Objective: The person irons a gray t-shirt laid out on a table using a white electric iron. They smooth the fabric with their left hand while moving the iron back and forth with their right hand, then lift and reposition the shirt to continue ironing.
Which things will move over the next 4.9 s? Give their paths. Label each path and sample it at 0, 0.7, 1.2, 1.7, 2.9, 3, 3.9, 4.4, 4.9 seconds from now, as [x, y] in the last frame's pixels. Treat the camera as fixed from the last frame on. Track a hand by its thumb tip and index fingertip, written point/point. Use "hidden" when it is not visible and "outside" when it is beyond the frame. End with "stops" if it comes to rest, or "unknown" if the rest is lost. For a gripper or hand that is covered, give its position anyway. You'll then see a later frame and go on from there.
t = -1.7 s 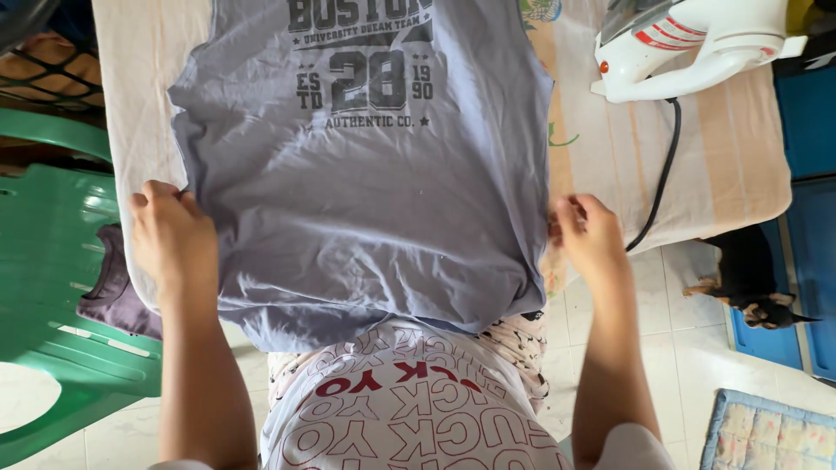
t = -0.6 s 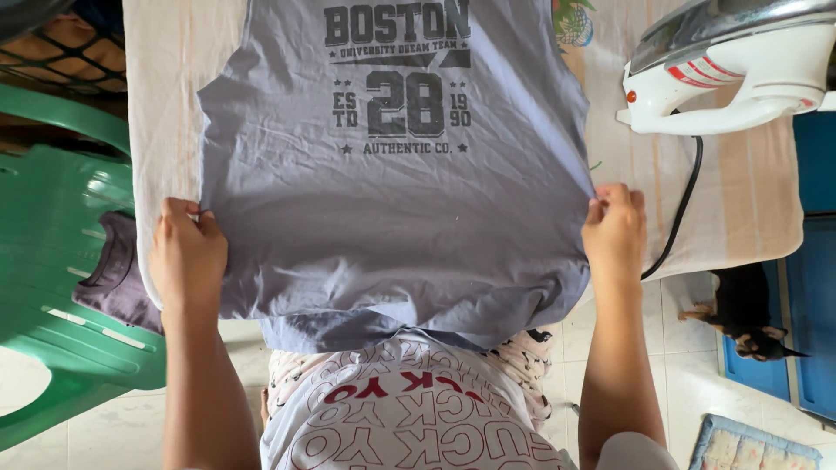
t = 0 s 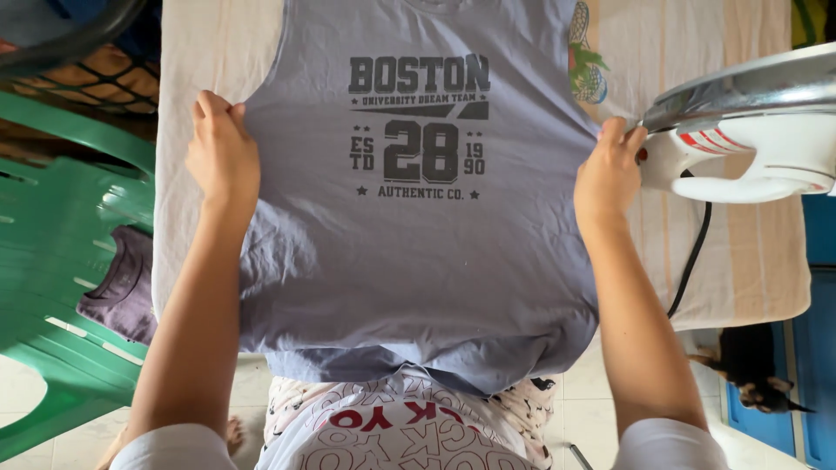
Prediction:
gray sleeveless Boston t-shirt: [418, 192] [406, 196] [392, 186] [372, 158] [372, 158] [372, 158] [372, 158] [402, 156] [412, 162]
left hand: [238, 105]/[223, 112] [397, 74]/[395, 36] [500, 96]/[490, 35] [500, 99]/[486, 39] outside outside [331, 64]/[301, 26] [254, 140]/[223, 146] [240, 143]/[230, 155]
right hand: [600, 142]/[607, 133] [575, 14]/[592, 32] outside outside [455, 43]/[470, 2] [453, 44]/[469, 4] [498, 81]/[511, 49] [573, 172]/[596, 165] [592, 169]/[603, 184]

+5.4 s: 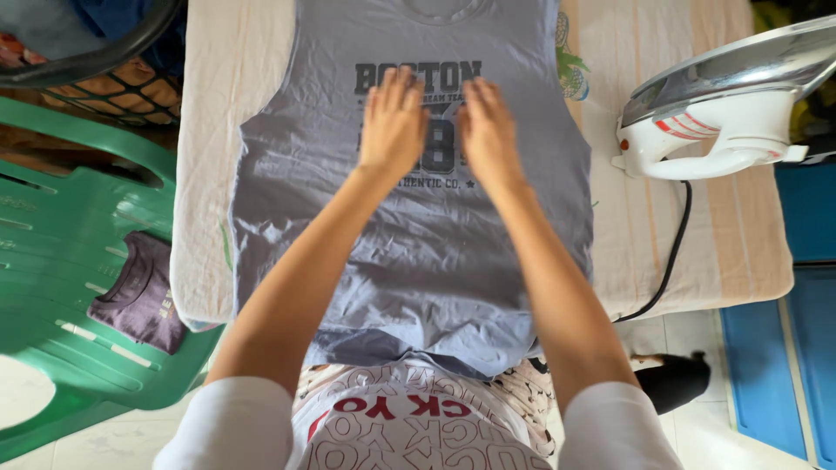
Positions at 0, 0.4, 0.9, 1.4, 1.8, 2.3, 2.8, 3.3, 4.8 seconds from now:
white electric iron: [716, 115] [716, 115] [737, 93] [683, 34] [516, 61] [502, 48] [502, 41] [504, 62] [523, 56]
left hand: [418, 114]/[413, 81] [442, 121]/[425, 84] [434, 121]/[411, 82] [391, 102]/[362, 66] stops
right hand: [468, 113]/[474, 87] [526, 132]/[547, 109] [664, 166]/[688, 167] [697, 70]/[698, 70] [555, 64]/[562, 77] [537, 6]/[551, 42] outside/[557, 19] [540, 18]/[562, 47] [540, 6]/[563, 29]

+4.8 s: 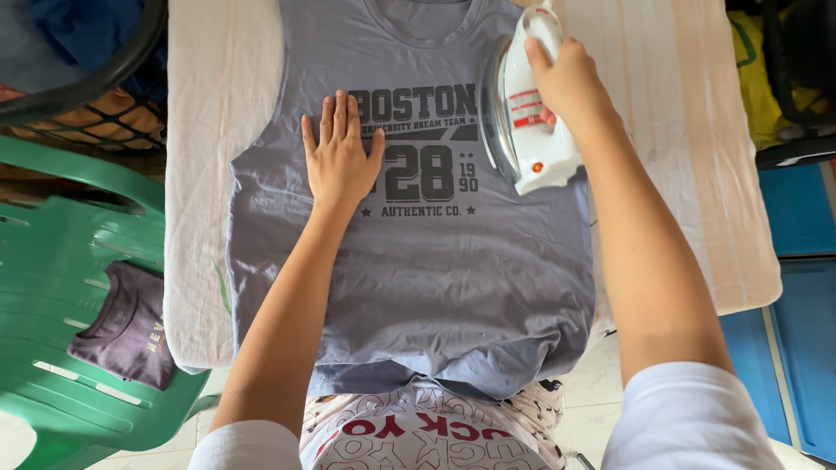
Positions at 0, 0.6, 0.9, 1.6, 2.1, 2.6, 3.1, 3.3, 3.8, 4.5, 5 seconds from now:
white electric iron: [529, 104] [500, 141] [446, 124] [462, 121] [448, 113] [395, 92] [487, 111] [468, 105] [411, 94] [481, 127] [496, 136]
left hand: [379, 132]/[347, 97] [332, 132]/[302, 98] [317, 133]/[297, 101] stops
right hand: [528, 43]/[549, 63] [493, 97]/[522, 120] [428, 88]/[456, 100] [449, 75]/[479, 94] [437, 72]/[464, 85] [365, 44]/[404, 54] [473, 61]/[511, 83] [458, 64]/[491, 78] [385, 52]/[428, 65] [474, 83]/[509, 102] [491, 78]/[522, 105]

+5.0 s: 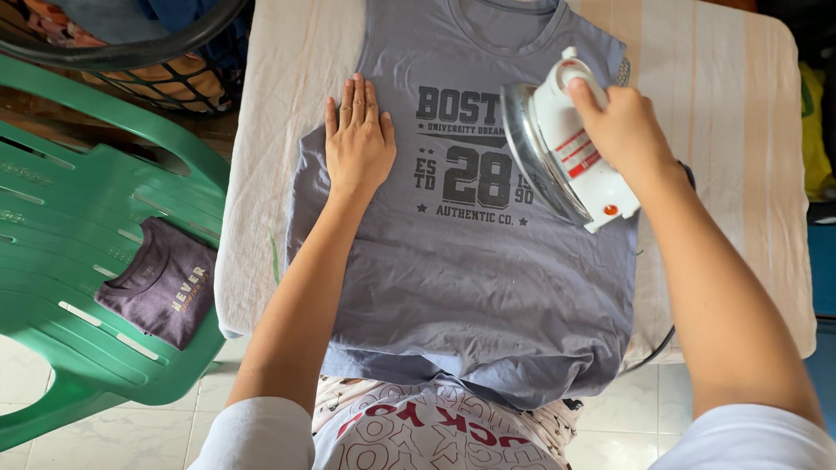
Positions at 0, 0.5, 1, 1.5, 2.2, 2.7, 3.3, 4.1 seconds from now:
white electric iron: [564, 146] [574, 134] [577, 131] [578, 131] [577, 122] [559, 148] [480, 113] [474, 107]
left hand: [383, 115]/[365, 83] [384, 113]/[364, 79] [384, 113]/[365, 81] [384, 113]/[365, 81] [382, 115]/[363, 83] [385, 117]/[364, 84] [364, 101]/[342, 90] [352, 85]/[342, 96]
right hand: [572, 86]/[597, 118] [590, 62]/[608, 109] [600, 52]/[607, 106] [603, 49]/[607, 100] [600, 40]/[601, 87] [559, 91]/[581, 128] [464, 65]/[499, 90] [456, 63]/[493, 84]

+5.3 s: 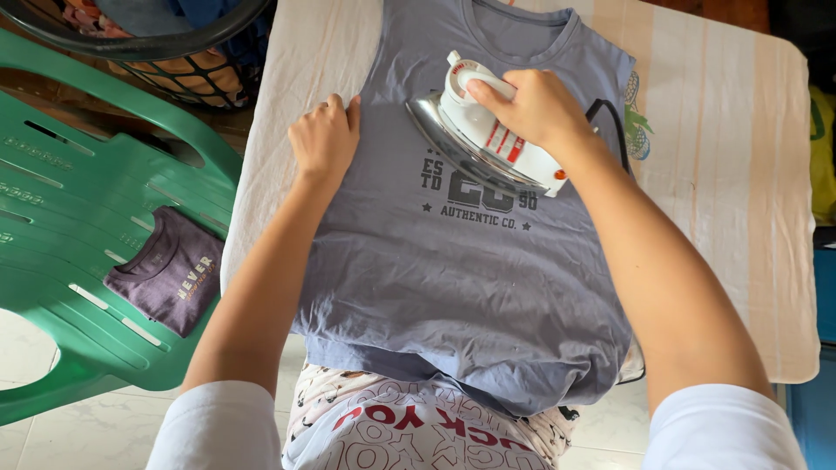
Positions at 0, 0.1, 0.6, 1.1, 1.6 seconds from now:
white electric iron: [486, 131] [474, 121] [473, 121] [509, 147] [525, 167]
right hand: [473, 90]/[508, 109] [459, 80]/[495, 102] [454, 81]/[492, 102] [495, 109]/[527, 122] [514, 134]/[541, 141]

